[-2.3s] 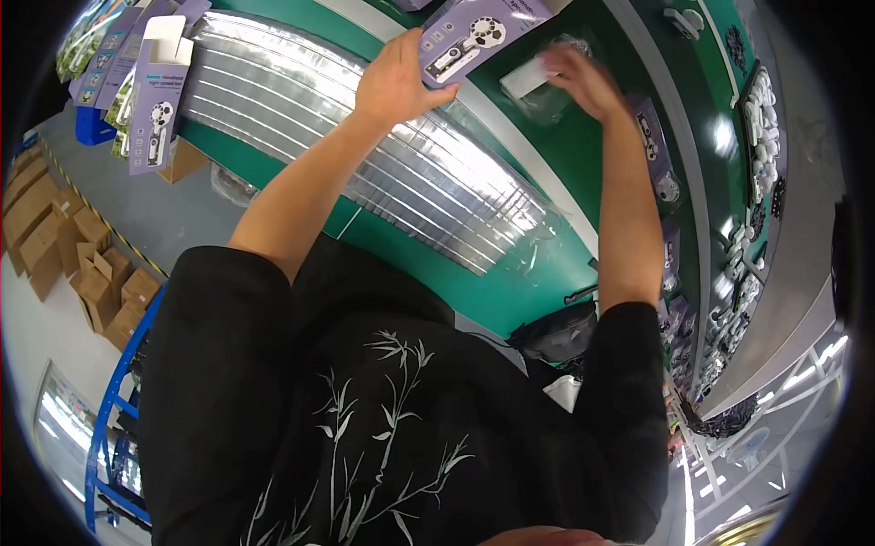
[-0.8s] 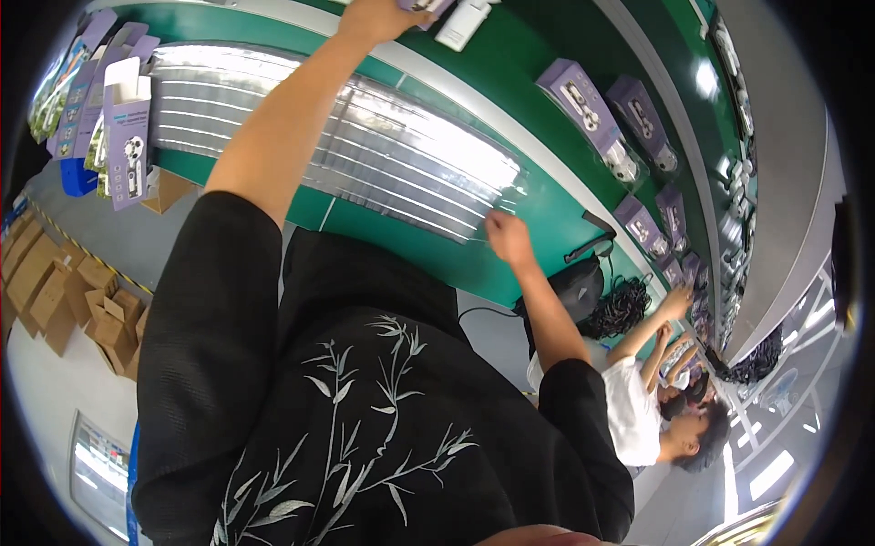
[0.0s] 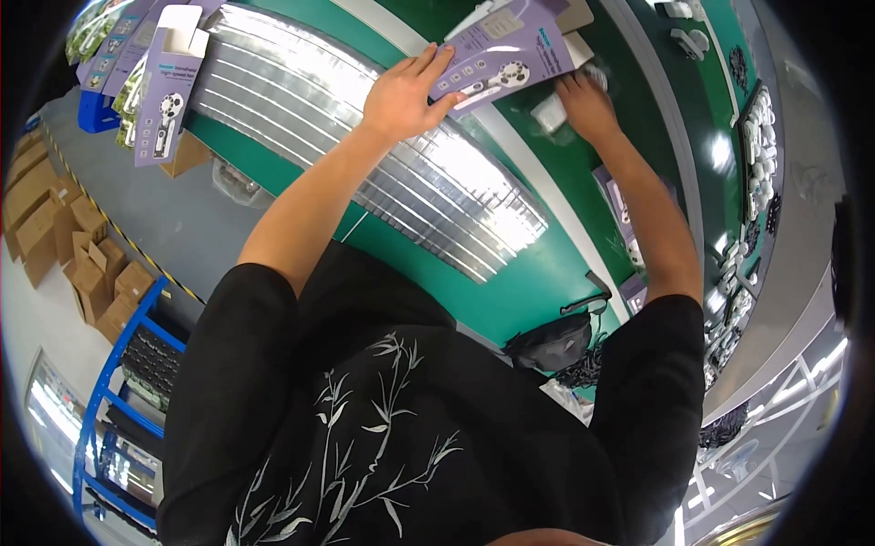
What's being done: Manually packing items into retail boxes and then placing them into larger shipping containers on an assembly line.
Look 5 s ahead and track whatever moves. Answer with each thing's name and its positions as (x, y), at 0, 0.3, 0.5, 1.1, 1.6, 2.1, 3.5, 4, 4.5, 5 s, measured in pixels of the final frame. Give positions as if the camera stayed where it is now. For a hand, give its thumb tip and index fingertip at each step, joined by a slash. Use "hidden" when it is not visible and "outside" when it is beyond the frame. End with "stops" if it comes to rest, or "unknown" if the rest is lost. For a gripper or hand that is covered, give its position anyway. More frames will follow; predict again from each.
purple retail box: (506, 57) (528, 72) (541, 113) (670, 189) stops
purple retail box: hidden outside outside (491, 22) (485, 57) (481, 53) (585, 182) (628, 254) stops
purple retail box: hidden hidden hidden hidden hidden hidden hidden (474, 49) (484, 50) (506, 53)
white handheld fan: (558, 106) (652, 76) (618, 124) (644, 179) (644, 179) (644, 179) (644, 179) (644, 179) (644, 179) hidden
white handheld fan: (476, 16) (476, 16) (476, 16) (476, 16) (476, 16) (476, 16) (625, 239) (631, 247) stops
white handheld fan: hidden hidden hidden hidden hidden hidden (561, 99) (561, 99) (561, 99) (577, 110)
clear plastic tray: (563, 106) (651, 76) (621, 125) (646, 184) (646, 184) (646, 184) (646, 184) (646, 184) hidden hidden
clear plastic tray: hidden hidden hidden hidden (509, 264) (578, 229) (619, 234) (632, 249) stops
clear plastic tray: hidden hidden hidden hidden hidden hidden hidden (506, 246) (608, 159) (573, 112)
left hand: (461, 94)/(450, 49) (467, 100)/(467, 54) (492, 114)/(504, 77) (485, 39)/outside (456, 94)/(432, 41) (450, 99)/(420, 43) (551, 49)/outside (466, 83)/(441, 18) (456, 94)/(426, 34) (458, 101)/(437, 41)
right hand: (565, 98)/(565, 82) (636, 104)/(648, 87) (609, 131)/(615, 112) (624, 161)/(623, 157) (507, 252)/(502, 253) (605, 209)/(593, 229) (611, 226)/(614, 216) (489, 246)/(484, 254) (617, 137)/(605, 155) (595, 124)/(594, 95)

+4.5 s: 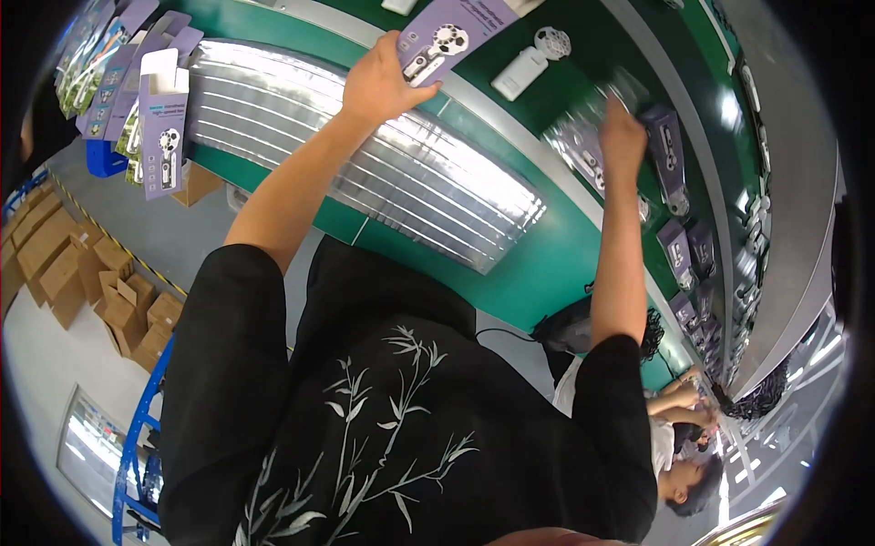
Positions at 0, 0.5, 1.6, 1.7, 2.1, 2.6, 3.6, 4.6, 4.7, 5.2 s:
purple retail box: (451, 34) (475, 33) (635, 111) (635, 111) (635, 111) (635, 111) (635, 111) hidden hidden hidden
purple retail box: hidden hidden (475, 46) (464, 44) (424, 17) (437, 4) (584, 129) (601, 138) stops
purple retail box: hidden hidden hidden hidden hidden hidden outside (449, 15) (429, 19) (431, 19)
white handheld fan: (529, 64) (557, 75) (664, 166) (664, 166) (664, 166) (664, 166) (664, 166) hidden hidden hidden
white handheld fan: hidden (454, 18) (454, 18) (454, 18) (454, 18) (523, 71) hidden (646, 203) stops
white handheld fan: hidden hidden hidden hidden hidden hidden (487, 35) (487, 35) (487, 35) (499, 53)
clear plastic tray: (599, 120) (558, 80) (666, 169) (666, 169) (666, 169) hidden hidden hidden hidden hidden
clear plastic tray: hidden hidden (509, 233) (512, 231) (587, 176) (524, 74) hidden (648, 206) (648, 206) hidden
clear plastic tray: hidden hidden hidden hidden hidden hidden hidden (554, 236) (576, 228) (499, 51)
left hand: (436, 83)/(393, 31) (438, 89)/(406, 35) (420, 29)/outside (421, 48)/outside (426, 62)/(380, 7) (429, 67)/(394, 10) (507, 118)/(547, 76) (434, 90)/(394, 27) (428, 83)/(382, 28) (431, 80)/(395, 27)
right hand: (608, 98)/(599, 118) (586, 89)/(579, 60) (500, 239)/(493, 242) (499, 234)/(495, 243) (601, 162)/(593, 181) (548, 63)/(533, 44) (592, 148)/(602, 128) (567, 238)/(552, 257) (592, 233)/(580, 252) (528, 53)/(517, 35)

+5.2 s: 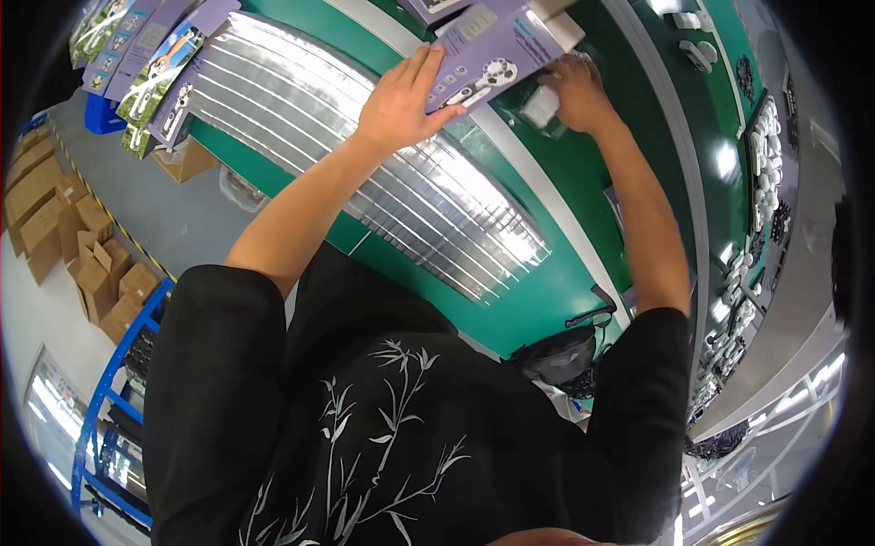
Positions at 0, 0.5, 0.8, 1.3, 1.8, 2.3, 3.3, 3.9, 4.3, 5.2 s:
purple retail box: (495, 57) (573, 111) (674, 266) stops
purple retail box: (435, 8) (435, 8) (453, 27) (483, 61) (496, 52) (521, 60) (645, 269) stops
purple retail box: hidden hidden hidden hidden hidden (462, 21) (538, 93) (522, 91) (528, 80) (651, 165)
purple retail box: hidden hidden hidden hidden hidden hidden hidden hidden (444, 29) (502, 62)
white handheld fan: (545, 102) (616, 170) (653, 215) (653, 215) (653, 215) (653, 215) (653, 215) hidden hidden hidden
white handheld fan: hidden (534, 53) (534, 53) (534, 53) (534, 53) (599, 133) (634, 261) (634, 261) hidden hidden
white handheld fan: hidden hidden hidden hidden hidden hidden (560, 112) (560, 112) (565, 126) (671, 221)
clear plastic tray: (550, 104) (621, 175) (652, 216) (652, 216) (652, 216) hidden hidden hidden hidden hidden
clear plastic tray: hidden hidden (508, 270) (508, 267) (574, 112) (594, 126) (635, 266) (635, 266) hidden hidden
clear plastic tray: hidden hidden hidden hidden hidden hidden hidden (583, 271) (578, 133) (672, 224)
left hand: (462, 107)/(440, 46) (537, 108)/(557, 68) (506, 34)/outside (474, 90)/(435, 32) (475, 98)/(441, 45) (480, 105)/(466, 44) (505, 73)/(489, 26) (478, 105)/(447, 56) (477, 107)/(452, 64) (503, 64)/(468, 13)
right hand: (556, 93)/(550, 74) (635, 133)/(642, 111) (644, 187)/(643, 183) (500, 277)/(495, 274) (588, 102)/(569, 113) (601, 156)/(615, 135) (509, 268)/(502, 264) (604, 253)/(586, 276) (567, 118)/(554, 93) (613, 220)/(608, 217)

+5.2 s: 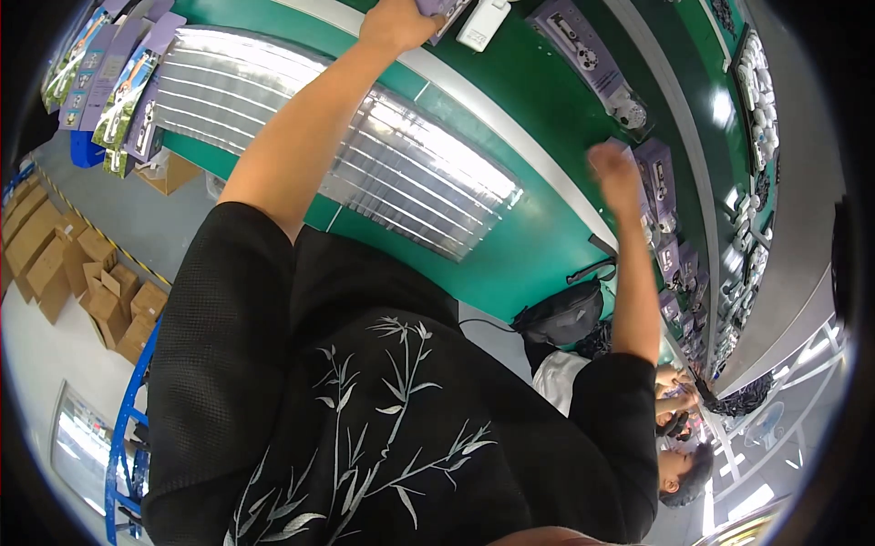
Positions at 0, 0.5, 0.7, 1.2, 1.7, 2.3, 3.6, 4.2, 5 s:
purple retail box: (444, 14) (461, 40) (455, 35) (461, 21) (469, 25) (569, 133) (646, 217) stops
purple retail box: hidden hidden hidden hidden outside outside (479, 43) (508, 59) (647, 104)
purple retail box: hidden hidden hidden hidden hidden outside outside outside (477, 17)
white handheld fan: (485, 22) (485, 22) (485, 22) (485, 22) (545, 75) hidden (637, 207) stops
white handheld fan: hidden hidden hidden hidden hidden (542, 19) (542, 19) (582, 86) (662, 159)
clear plastic tray: hidden (491, 223) (493, 227) (551, 237) (550, 75) hidden (638, 210) hidden hidden
clear plastic tray: hidden hidden hidden hidden hidden hidden (583, 215) (583, 87) (663, 162)
left hand: (446, 16)/outside (447, 67)/(406, 15) (450, 67)/(406, 11) (439, 61)/(407, 27) (436, 49)/(419, 15) (552, 70)/(554, 47) (458, 96)/(424, 40) (455, 103)/(439, 48) (480, 7)/outside
right hand: (597, 162)/(591, 160) (483, 223)/(477, 227) (487, 226)/(483, 237) (585, 222)/(561, 247) (555, 61)/(541, 43) (607, 184)/(620, 163) (563, 220)/(566, 241) (600, 109)/(595, 84) (551, 231)/(555, 237)

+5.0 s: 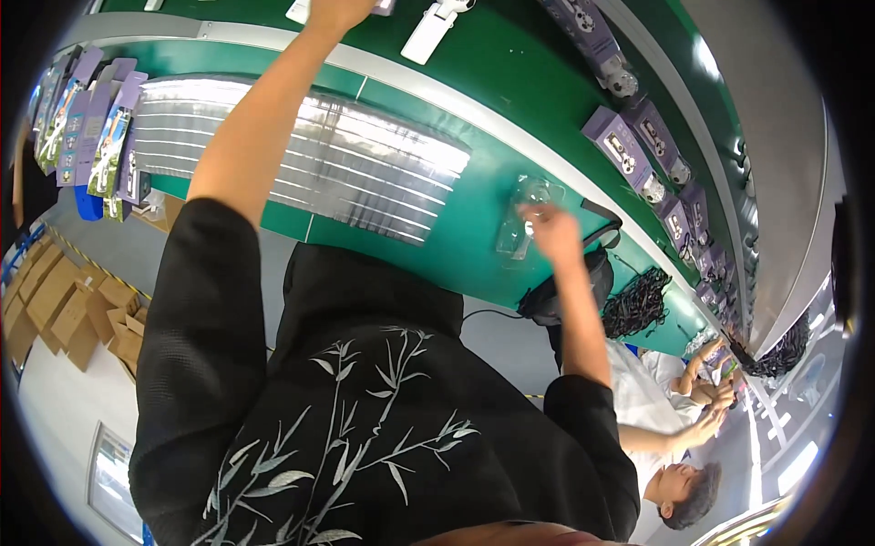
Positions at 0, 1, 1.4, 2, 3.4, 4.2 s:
purple retail box: (383, 5) (351, 16) (370, 16) (414, 42) (603, 157) (603, 157)
purple retail box: hidden hidden hidden outside (378, 16) (372, 24)
white handheld fan: (433, 30) (433, 30) (433, 30) (550, 105) (635, 170) hidden
white handheld fan: hidden hidden hidden hidden (476, 40) (495, 65)
clear plastic tray: (528, 216) (541, 191) (589, 186) (547, 107) (637, 171) hidden
clear plastic tray: hidden hidden (496, 214) (496, 214) (539, 232) (524, 73)
left hand: outside (371, 60)/(324, 19) (371, 65)/(325, 22) (390, 76)/(372, 33) (359, 80)/(337, 35) (361, 80)/(334, 37)
right hand: (533, 202)/(542, 209) (557, 169)/(569, 212) (594, 158)/(596, 172) (575, 126)/(571, 101) (551, 217)/(560, 220) (543, 87)/(525, 62)

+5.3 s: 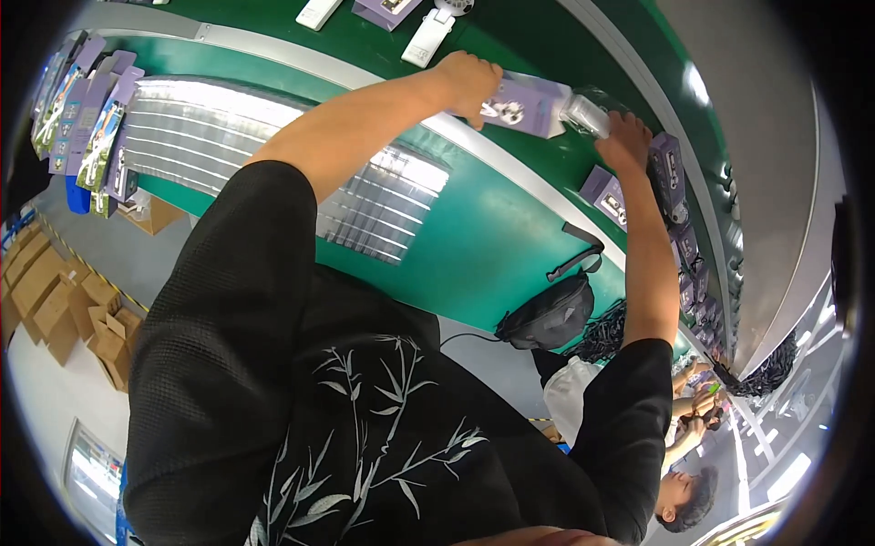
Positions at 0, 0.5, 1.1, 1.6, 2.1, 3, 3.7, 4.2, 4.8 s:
purple retail box: (522, 105) (587, 94) (587, 94) (587, 94) (587, 94) (587, 94) hidden hidden hidden
purple retail box: (386, 11) (392, 23) (401, 39) (402, 41) (480, 101) (582, 177) stops
purple retail box: hidden hidden hidden hidden hidden (388, 53) (378, 39) (506, 87) (550, 92)
white handheld fan: (588, 116) (639, 130) (642, 135) (642, 135) (642, 135) (642, 135) hidden hidden hidden
white handheld fan: (433, 33) (433, 33) (433, 33) (453, 57) (557, 99) (629, 210) hidden hidden hidden
white handheld fan: (319, 11) (319, 11) (319, 11) (319, 11) (319, 11) (319, 11) (452, 62) (525, 106) (593, 161)
clear plastic tray: (589, 116) (639, 130) (644, 136) hidden hidden hidden hidden hidden hidden
clear plastic tray: hidden hidden (443, 215) (491, 69) (560, 102) (632, 213) hidden hidden hidden
clear plastic tray: hidden hidden hidden hidden hidden (433, 219) (478, 70) (531, 107) (596, 164)
left hand: (471, 122)/(485, 71) (471, 35)/outside (375, 104)/(332, 65) (371, 101)/(336, 61) (412, 130)/(422, 71) (368, 112)/(337, 60) (363, 109)/(338, 63) (445, 107)/(464, 46) (369, 160)/(368, 127)
right hand: (608, 140)/(613, 118) (610, 143)/(614, 136) (436, 217)/(449, 241) (498, 66)/(491, 54) (584, 120)/(587, 102) (415, 211)/(417, 230) (514, 74)/(497, 54) (578, 125)/(577, 106) (445, 297)/(444, 299)

